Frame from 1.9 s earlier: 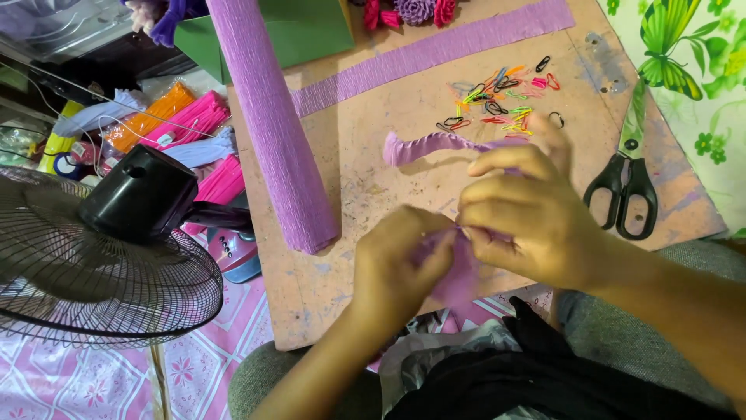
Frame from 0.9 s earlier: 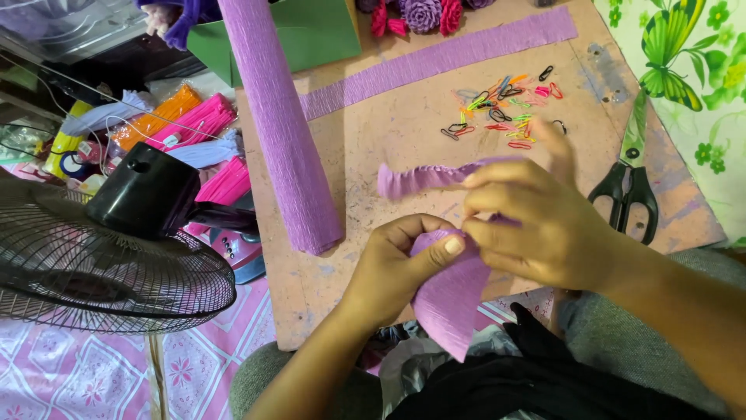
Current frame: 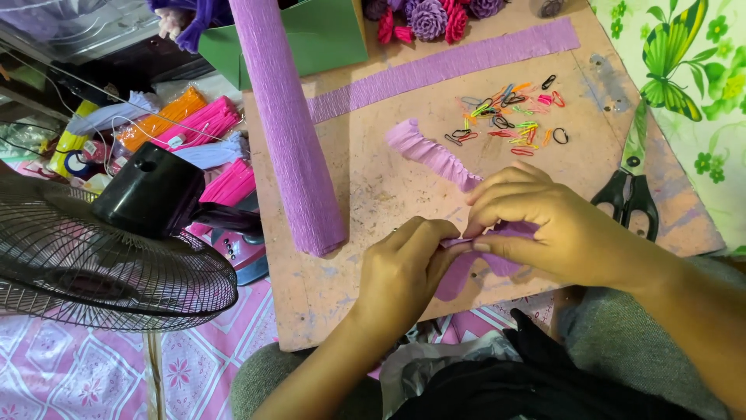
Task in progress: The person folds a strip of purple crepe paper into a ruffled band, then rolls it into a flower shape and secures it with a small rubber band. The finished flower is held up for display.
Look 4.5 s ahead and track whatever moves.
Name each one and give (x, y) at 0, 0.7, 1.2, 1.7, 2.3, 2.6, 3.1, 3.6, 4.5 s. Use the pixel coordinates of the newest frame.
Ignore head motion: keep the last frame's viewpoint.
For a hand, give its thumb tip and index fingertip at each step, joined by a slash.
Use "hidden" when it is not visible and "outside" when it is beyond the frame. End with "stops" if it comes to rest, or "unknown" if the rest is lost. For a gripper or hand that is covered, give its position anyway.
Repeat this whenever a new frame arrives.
ruffled purple crepe paper strip: (507, 231) (470, 247) (501, 229) (466, 179) (464, 177) (470, 177) (463, 171) (466, 175) (479, 178)
left hand: (467, 244)/(451, 236) (459, 245)/(461, 239) (464, 236)/(455, 238) (468, 248)/(467, 242) (456, 241)/(463, 237) (468, 251)/(455, 235) (462, 244)/(461, 239) (461, 236)/(449, 231) (466, 243)/(467, 243)
right hand: (474, 251)/(465, 237) (465, 239)/(477, 240) (473, 248)/(464, 234) (472, 245)/(477, 239) (480, 244)/(466, 228) (475, 248)/(473, 244) (468, 245)/(476, 233) (472, 245)/(459, 231) (476, 254)/(470, 241)

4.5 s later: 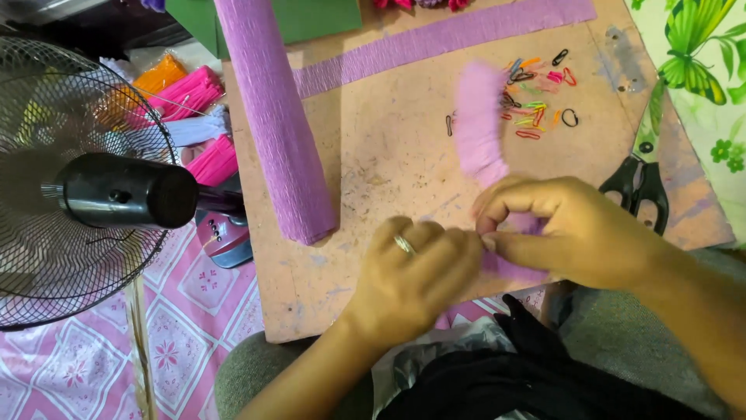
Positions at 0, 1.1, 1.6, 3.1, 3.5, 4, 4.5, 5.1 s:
ruffled purple crepe paper strip: (490, 169) (467, 176) (483, 161) (487, 164) (513, 160) (484, 157) (478, 174) (572, 307)
left hand: (474, 243)/(475, 243) (468, 245)/(467, 243) (471, 244)/(470, 230) (472, 251)/(470, 242) (466, 251)/(464, 246) (458, 244)/(464, 230) (460, 246)/(463, 250) (571, 321)/(592, 275)
right hand: (481, 251)/(474, 237) (470, 239)/(491, 243) (483, 253)/(466, 237) (487, 260)/(471, 245) (482, 231)/(480, 241) (477, 237)/(477, 230) (471, 245)/(477, 244) (565, 262)/(582, 198)

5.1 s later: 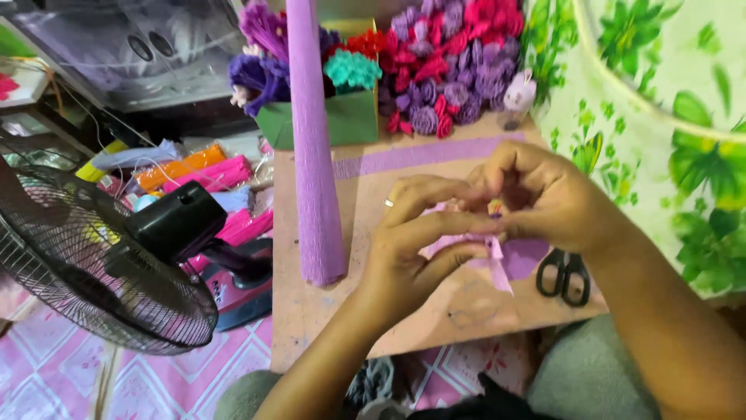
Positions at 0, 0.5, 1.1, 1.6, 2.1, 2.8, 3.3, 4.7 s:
ruffled purple crepe paper strip: (490, 247) (423, 241) (450, 249) (430, 309) (446, 316) (453, 317) (435, 316) (404, 255)
left hand: (487, 248)/(493, 224) (456, 235)/(450, 231) (452, 248)/(448, 249) (463, 247)/(456, 239) (457, 246)/(450, 238) (460, 242)/(457, 235) (451, 258)/(458, 243) (460, 248)/(452, 249)
right hand: (487, 229)/(493, 200) (500, 214)/(489, 200) (465, 242)/(460, 239) (459, 242)/(453, 235) (470, 236)/(458, 226) (465, 247)/(462, 239) (476, 260)/(472, 253) (470, 241)/(469, 234)

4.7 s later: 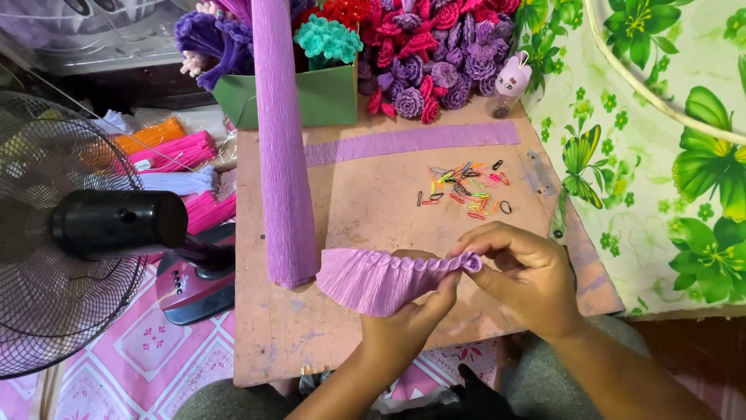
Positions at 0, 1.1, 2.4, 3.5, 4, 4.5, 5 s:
ruffled purple crepe paper strip: (390, 280) (384, 266) (391, 264) stops
left hand: (456, 273)/(446, 274) (437, 265)/(435, 256) (440, 266)/(440, 259) (440, 265)/(430, 282) (439, 270)/(433, 272) (440, 272)/(435, 275) (441, 269)/(428, 283)
right hand: (466, 265)/(466, 256) (459, 270)/(456, 260) (464, 270)/(455, 255) (459, 266)/(452, 256) (457, 268)/(449, 266) (459, 266)/(450, 253) (454, 263)/(446, 254)

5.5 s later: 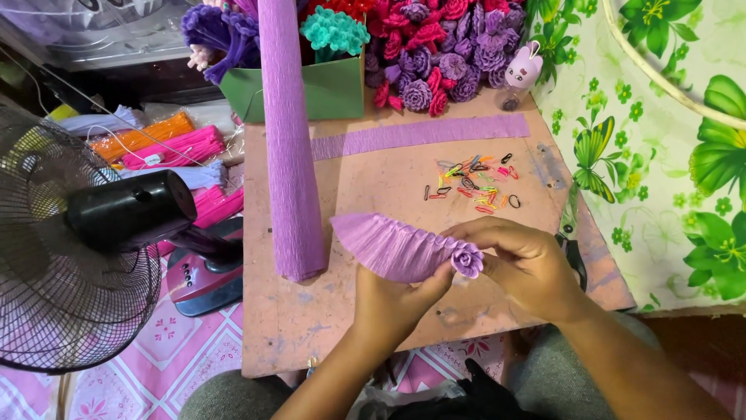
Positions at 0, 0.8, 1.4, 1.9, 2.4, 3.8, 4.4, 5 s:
ruffled purple crepe paper strip: (406, 251) (398, 257) (394, 250) (389, 249) (392, 262) (388, 263) (394, 250) (389, 252)
left hand: (451, 262)/(441, 266) (449, 261)/(450, 261) (448, 253)/(438, 254) (457, 261)/(446, 251) (449, 257)/(452, 248) (447, 260)/(446, 247) (456, 253)/(435, 239) (469, 259)/(443, 248)

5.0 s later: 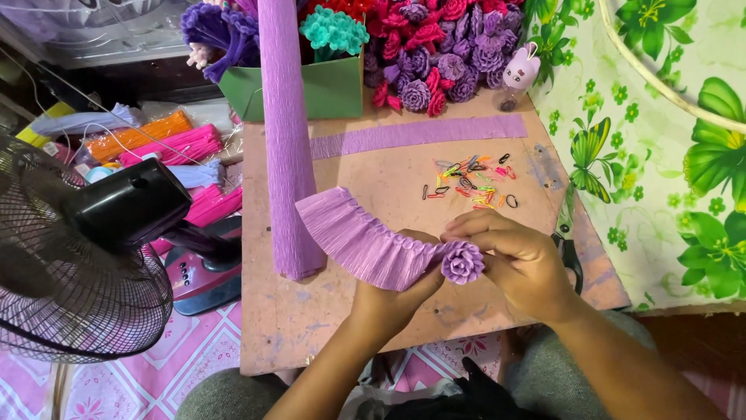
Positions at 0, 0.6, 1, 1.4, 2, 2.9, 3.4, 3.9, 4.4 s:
ruffled purple crepe paper strip: (389, 251) (394, 249) (400, 249) (402, 254) (416, 266) (419, 254) (426, 245) (430, 249) (433, 243)
left hand: (469, 258)/(443, 247) (456, 259)/(435, 244) (465, 260)/(442, 235) (453, 257)/(431, 237) (457, 273)/(452, 274) (451, 261)/(446, 245) (444, 253)/(443, 240) (443, 253)/(449, 239) (442, 251)/(433, 244)
right hand: (461, 258)/(453, 255) (464, 252)/(457, 246) (468, 252)/(458, 241) (467, 250)/(464, 245) (466, 263)/(469, 262) (458, 254)/(449, 248) (463, 247)/(456, 234) (464, 253)/(452, 243) (466, 243)/(449, 238)

